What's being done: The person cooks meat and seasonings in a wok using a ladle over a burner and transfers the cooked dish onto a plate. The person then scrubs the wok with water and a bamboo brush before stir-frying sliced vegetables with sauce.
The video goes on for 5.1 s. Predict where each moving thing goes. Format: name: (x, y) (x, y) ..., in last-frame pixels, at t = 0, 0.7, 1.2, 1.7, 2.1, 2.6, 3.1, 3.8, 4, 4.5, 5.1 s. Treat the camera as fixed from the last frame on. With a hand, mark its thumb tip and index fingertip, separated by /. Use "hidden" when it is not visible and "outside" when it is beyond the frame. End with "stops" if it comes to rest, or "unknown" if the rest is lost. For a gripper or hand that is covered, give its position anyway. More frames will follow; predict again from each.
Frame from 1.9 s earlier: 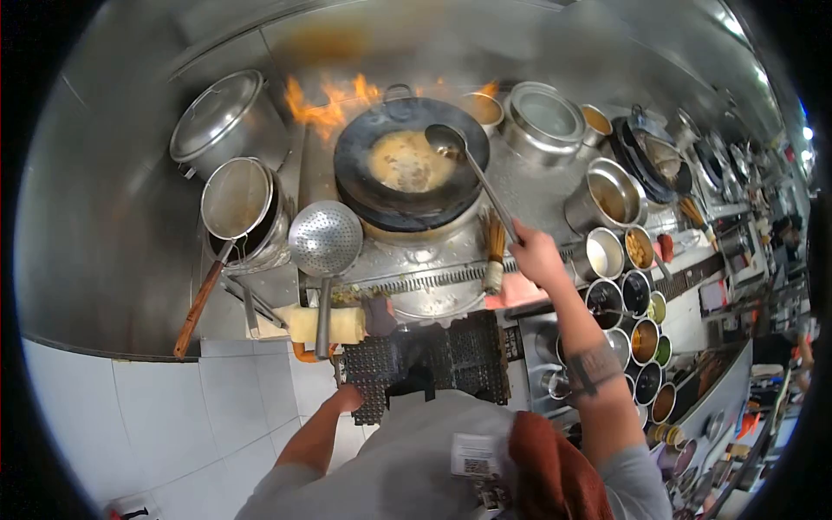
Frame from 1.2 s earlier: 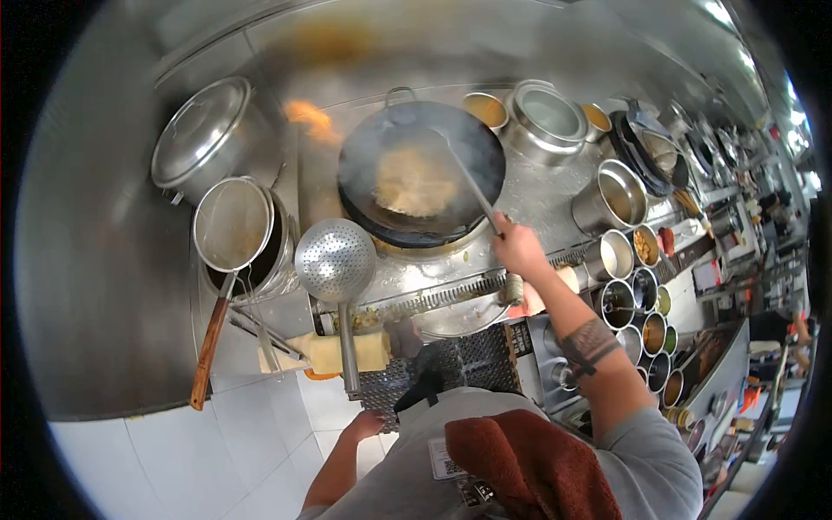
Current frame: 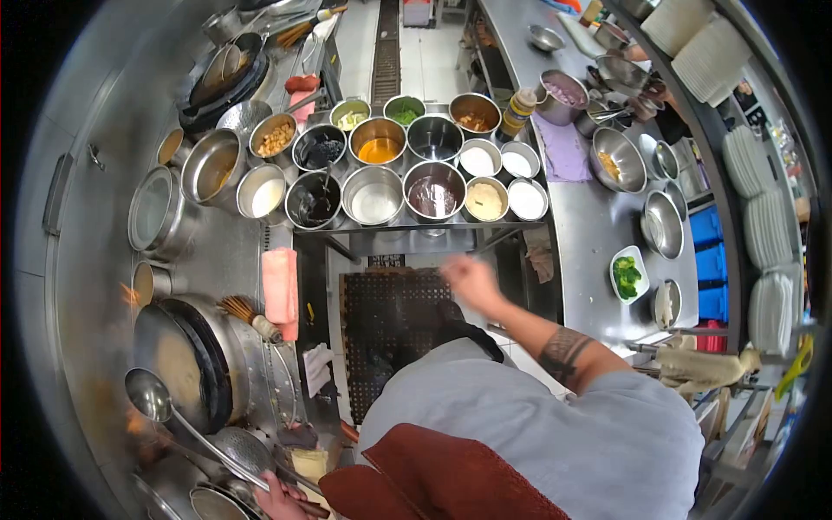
long-handled steel ladle: (189, 428) (330, 374) (449, 313) (459, 311) (471, 307) (573, 161) (634, 149) (639, 169) (637, 168) (485, 229) (169, 433)
small metal seasoning spoon: (520, 165) (546, 157) (563, 152) (566, 161) (563, 158) (565, 168) (567, 165) (565, 167) (560, 168) hidden hidden

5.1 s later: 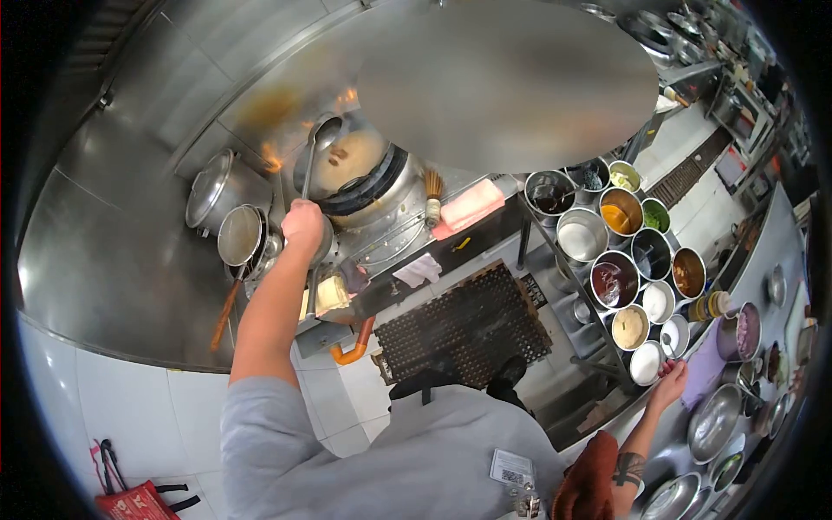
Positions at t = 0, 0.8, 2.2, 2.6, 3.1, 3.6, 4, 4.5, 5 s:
long-handled steel ladle: (311, 162) (575, 321) (614, 341) (559, 320) (566, 321) (609, 314) (604, 307) (626, 293) (602, 250)
small metal seasoning spoon: hidden (683, 347) (678, 365) (641, 339) (630, 334) (678, 322) (662, 305) (682, 296) (670, 312)
left hand: (310, 213)/(307, 213) (490, 388)/(490, 380) (540, 383)/(539, 379) (480, 380)/(481, 372) (487, 382)/(489, 375) (534, 370)/(531, 371) (530, 368)/(533, 364) (566, 346)/(564, 346) (540, 329)/(536, 325)
right hand: (681, 362)/(679, 358) (690, 364)/(688, 359) (694, 394)/(689, 386) (660, 347)/(654, 346) (654, 345)/(646, 342) (699, 336)/(691, 333) (678, 312)/(671, 310) (708, 322)/(701, 316) (670, 321)/(688, 321)

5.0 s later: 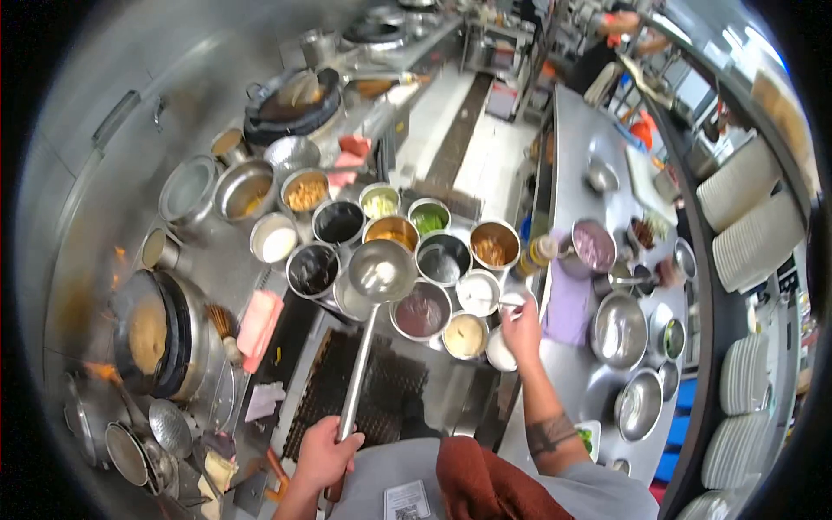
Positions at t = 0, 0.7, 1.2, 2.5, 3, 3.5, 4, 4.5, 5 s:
long-handled steel ladle: (370, 325) (121, 333) (126, 361) (153, 333) (130, 348) (116, 372) (118, 404) (118, 407) (130, 391)
yellow-labelled squeeze bottle: (534, 255) (534, 255) (534, 255) (534, 255) (534, 255) (538, 249) (176, 284) (91, 298) (245, 287)
left hand: (360, 437)/(356, 433) (190, 435)/(193, 433) (214, 460)/(221, 463) (177, 398)/(185, 394) (159, 385)/(161, 395) (160, 422)/(152, 420) (169, 454)/(157, 449) (168, 457)/(155, 450) (172, 441)/(162, 433)
right hand: (497, 314)/(517, 300) (180, 382)/(172, 365) (140, 352)/(143, 352) (189, 367)/(173, 340) (469, 278)/(498, 280) (531, 238)/(551, 230) (199, 281)/(181, 238) (111, 291)/(105, 265) (277, 276)/(295, 240)

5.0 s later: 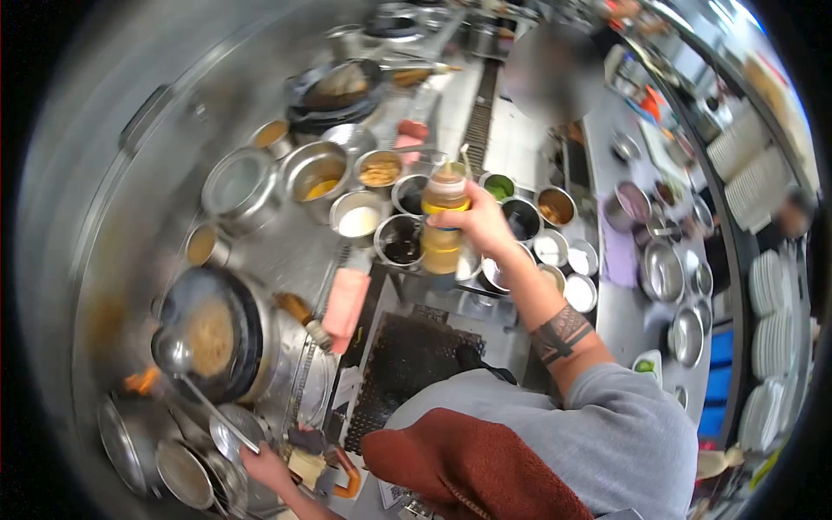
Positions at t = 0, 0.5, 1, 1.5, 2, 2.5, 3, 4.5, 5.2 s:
long-handled steel ladle: (202, 396) (243, 367) (245, 375) (190, 309) (205, 333) (214, 186) (189, 177) (375, 234) (394, 206)
yellow-labelled squeeze bottle: (445, 218) (600, 207) (592, 217) stops
left hand: (261, 445)/(246, 438) (289, 412)/(290, 420) (319, 401)/(320, 401) (286, 426)/(270, 426) (302, 439)/(280, 436) (299, 439)/(275, 451) (318, 436)/(301, 453) (310, 386)/(300, 380) (354, 233)/(353, 236)
right hand: (438, 221)/(444, 191) (595, 200)/(613, 194) (489, 272)/(482, 264) (246, 323)/(232, 304) (245, 327)/(224, 319) (247, 209)/(238, 195) (193, 179)/(193, 180) (444, 300)/(432, 273) (462, 222)/(448, 210)

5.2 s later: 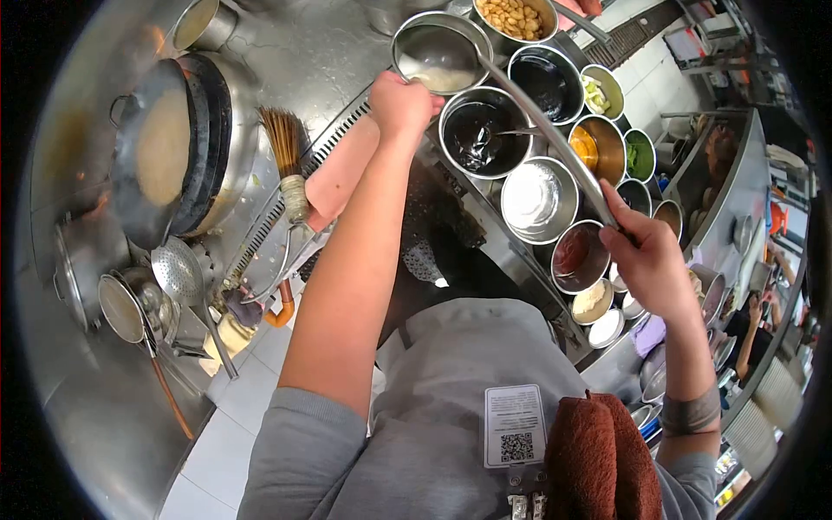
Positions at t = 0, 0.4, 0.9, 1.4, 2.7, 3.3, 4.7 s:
long-handled steel ladle: (520, 99) (513, 95) (529, 86) (515, 91) (518, 99) (538, 93) (533, 105)
left hand: (418, 79)/(413, 83) (419, 79)/(414, 84) (419, 78)/(416, 82) (420, 76)/(416, 80) (421, 74)/(416, 78) (421, 73)/(417, 78) (247, 324)/(234, 326)
right hand: (604, 234)/(599, 187) (608, 219)/(602, 171) (622, 226)/(612, 184) (611, 235)/(603, 179) (594, 242)/(591, 190) (611, 230)/(601, 188) (599, 271)/(589, 224)

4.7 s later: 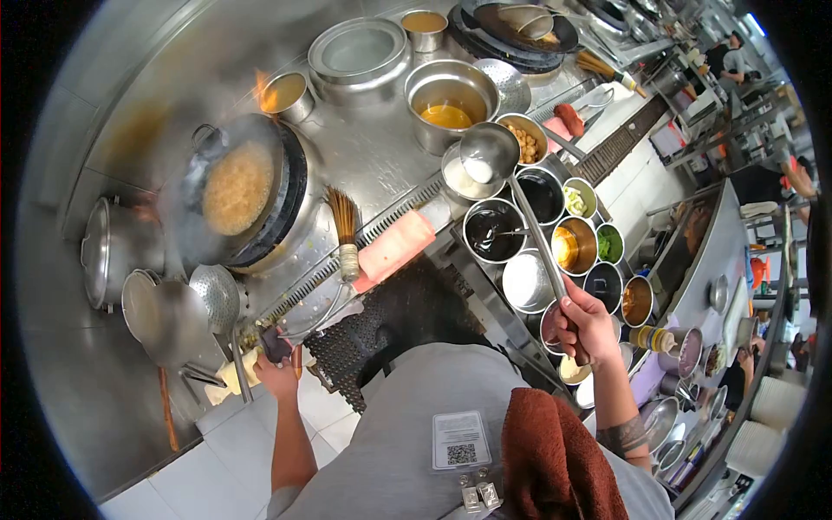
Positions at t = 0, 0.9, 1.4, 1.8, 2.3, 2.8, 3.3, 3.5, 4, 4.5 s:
long-handled steel ladle: (523, 205) (484, 234) (485, 239) (490, 235) (487, 236) (383, 229) (234, 191) (223, 196) (228, 195) (236, 180)
small dark grey cloth: (274, 344) (262, 340) (262, 339) (263, 343) (287, 398) (293, 419) (251, 351) (235, 286) (235, 260) (236, 258)
left hand: (280, 355)/(266, 355) (280, 339)/(262, 336) (280, 341)/(261, 336) (279, 341)/(262, 338) (305, 398)/(288, 390) (305, 402)/(307, 404) (242, 332)/(259, 324) (219, 277)/(241, 272) (234, 238)/(242, 249) (238, 241)/(241, 249)
right hand: (565, 299)/(558, 275) (511, 306)/(508, 291) (513, 297)/(509, 278) (518, 313)/(518, 290) (522, 318)/(517, 303) (474, 314)/(461, 344) (276, 218)/(274, 205) (272, 216)/(267, 199) (289, 207)/(281, 189) (291, 189)/(280, 173)

